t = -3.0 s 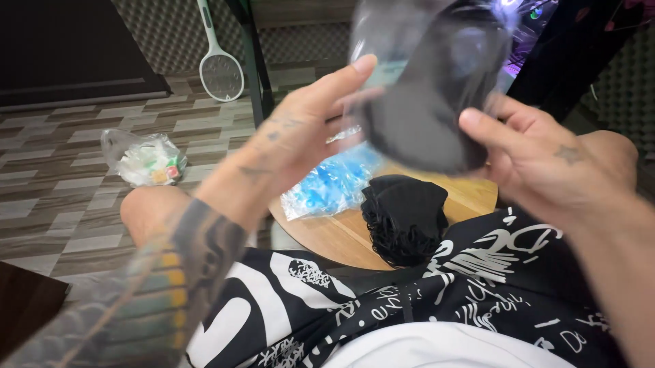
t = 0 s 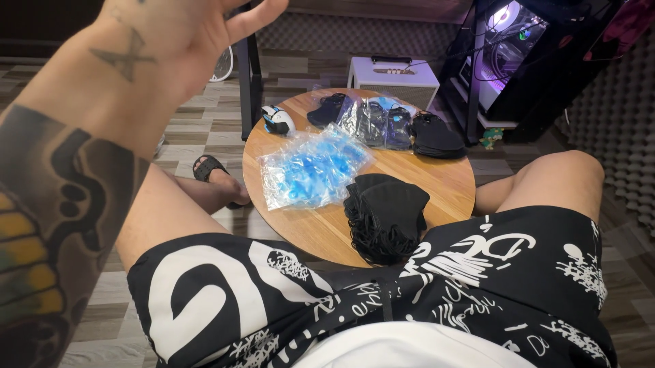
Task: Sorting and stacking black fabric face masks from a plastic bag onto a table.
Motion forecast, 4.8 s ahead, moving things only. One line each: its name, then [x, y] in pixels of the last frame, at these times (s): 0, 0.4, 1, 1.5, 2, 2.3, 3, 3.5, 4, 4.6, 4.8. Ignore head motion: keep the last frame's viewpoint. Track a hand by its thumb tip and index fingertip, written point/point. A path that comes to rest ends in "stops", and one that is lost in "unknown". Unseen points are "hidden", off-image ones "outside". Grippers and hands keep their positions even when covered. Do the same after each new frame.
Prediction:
black fabric face mask: [389, 204] [389, 204] [390, 202] [395, 199] [390, 192] [392, 194] [389, 160] [353, 146] [350, 143] [345, 140] [334, 142]
black fabric face mask: hidden hidden hidden hidden hidden hidden hidden [393, 199] [392, 197] [394, 180] [404, 160]

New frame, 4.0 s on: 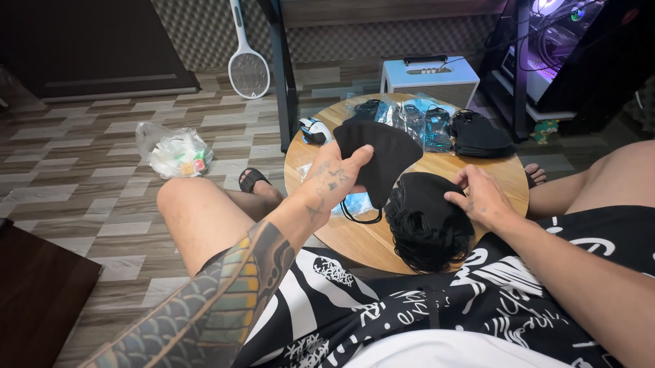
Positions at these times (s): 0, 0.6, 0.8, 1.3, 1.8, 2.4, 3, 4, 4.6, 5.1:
black fabric face mask: [379, 155] [375, 152] [365, 154] [386, 158] [393, 155] [384, 154] [379, 155] [373, 152] [385, 162] [393, 162]
black fabric face mask: [430, 202] [431, 185] [439, 164] [394, 154] hidden hidden hidden hidden hidden hidden
black fabric face mask: hidden hidden hidden hidden hidden [428, 202] [427, 202] [436, 180] [397, 160] [401, 158]
left hand: [368, 145]/[364, 147] [364, 140]/[357, 135] [344, 144]/[345, 141] [387, 148]/[384, 148] [388, 154]/[391, 147] [374, 145]/[376, 148] [372, 145]/[373, 144] [366, 146]/[364, 145] [399, 156]/[397, 157] [399, 139]/[401, 156]
right hand: [446, 196]/[455, 184] [453, 171]/[452, 167] [474, 157]/[474, 151] [412, 138]/[409, 132] [425, 142]/[422, 139] [433, 193]/[443, 178] [438, 200]/[449, 181] [456, 162]/[452, 156] [418, 141]/[418, 138] [415, 142]/[412, 138]

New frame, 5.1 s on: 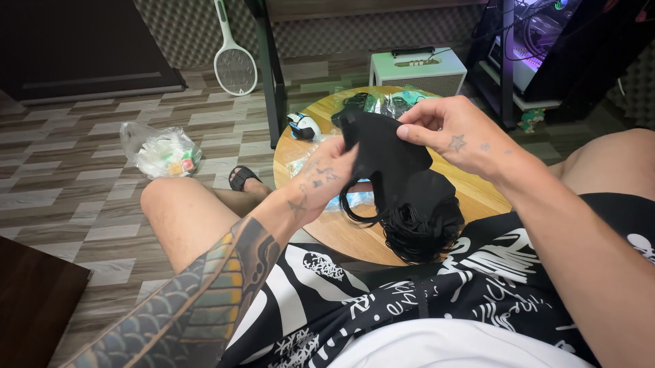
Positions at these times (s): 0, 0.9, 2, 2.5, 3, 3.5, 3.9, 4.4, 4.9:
black fabric face mask: [372, 151] [391, 156] [366, 149] [366, 148] [353, 147] [329, 144] [363, 149] [380, 150] [393, 151]
black fabric face mask: hidden hidden [417, 194] [419, 190] [421, 163] [379, 150] [382, 147] hidden hidden
left hand: [383, 130]/[388, 148] [355, 107]/[365, 103] [365, 135]/[365, 148] [364, 135]/[364, 146] [349, 130]/[349, 144] [356, 136]/[357, 143] [387, 141]/[389, 153] [366, 117]/[382, 144] [346, 100]/[365, 97]
right hand: [401, 133]/[398, 129] [411, 123]/[398, 129] [429, 195]/[438, 176] [439, 182]/[445, 174] [446, 151]/[445, 146] [407, 132]/[403, 129] [401, 135]/[401, 124] [406, 113]/[391, 111] [410, 123]/[398, 122]

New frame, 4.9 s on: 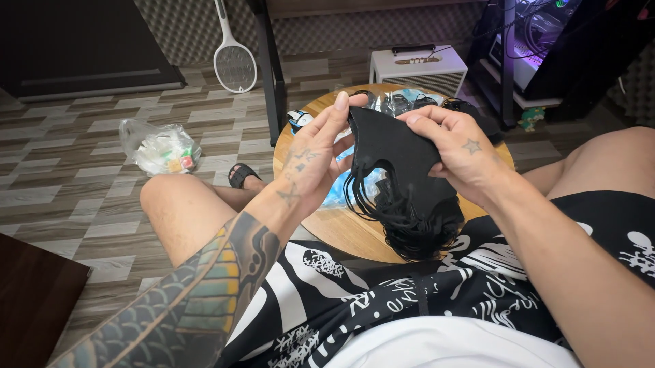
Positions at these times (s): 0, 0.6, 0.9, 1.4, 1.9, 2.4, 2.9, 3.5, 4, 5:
black fabric face mask: [393, 148] [376, 146] [360, 147] [357, 144] [348, 149] [351, 144] [371, 140] [382, 135] [381, 135] [360, 142]
black fabric face mask: hidden [420, 192] [420, 192] [420, 181] [425, 118] [373, 141] hidden hidden hidden hidden
left hand: [345, 97]/[365, 95] [378, 139]/[372, 149] [354, 133]/[358, 145] [349, 132]/[354, 142] [343, 137]/[346, 147] [376, 135]/[378, 153] [349, 120]/[360, 136] [334, 84]/[348, 86] [318, 78]/[351, 101] [348, 132]/[353, 135]
right hand: [410, 120]/[397, 120] [417, 126]/[413, 136] [431, 182]/[438, 165] [439, 178]/[444, 173] [448, 110]/[447, 105] [388, 127]/[391, 121] [390, 109]/[382, 103] [392, 112]/[375, 108] [393, 110]/[379, 99] [440, 188]/[446, 179]

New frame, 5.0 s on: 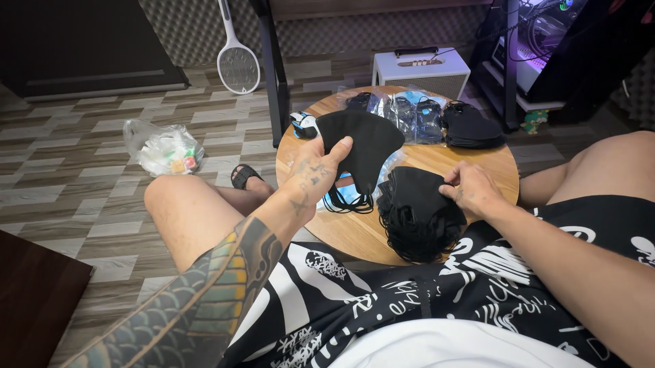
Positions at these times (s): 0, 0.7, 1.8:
black fabric face mask: [420, 194] [423, 186] [379, 141]
left hand: [351, 134]/[356, 137] [352, 138]/[356, 141] [374, 130]/[377, 147]
right hand: [443, 191]/[449, 182] [446, 175]/[448, 170] [396, 124]/[399, 115]

